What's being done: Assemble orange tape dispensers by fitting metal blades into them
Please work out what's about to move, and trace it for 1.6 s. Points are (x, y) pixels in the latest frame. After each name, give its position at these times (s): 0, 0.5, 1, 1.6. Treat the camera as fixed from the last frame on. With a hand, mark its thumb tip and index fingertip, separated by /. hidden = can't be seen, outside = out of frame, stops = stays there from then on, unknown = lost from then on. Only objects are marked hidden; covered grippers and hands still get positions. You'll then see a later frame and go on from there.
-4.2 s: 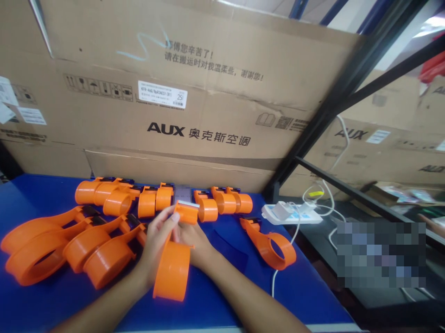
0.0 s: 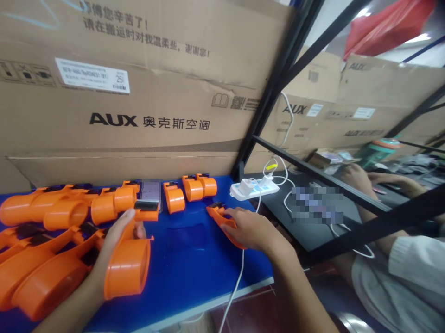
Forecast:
orange tape dispenser with metal blade: (130, 254) (128, 251) (140, 257) (136, 255)
left hand: (139, 209)/(136, 229) (137, 206)/(136, 229) (147, 210)/(152, 218) (142, 209)/(143, 228)
right hand: (223, 222)/(221, 213) (203, 202)/(207, 209) (214, 199)/(220, 200) (221, 196)/(227, 199)

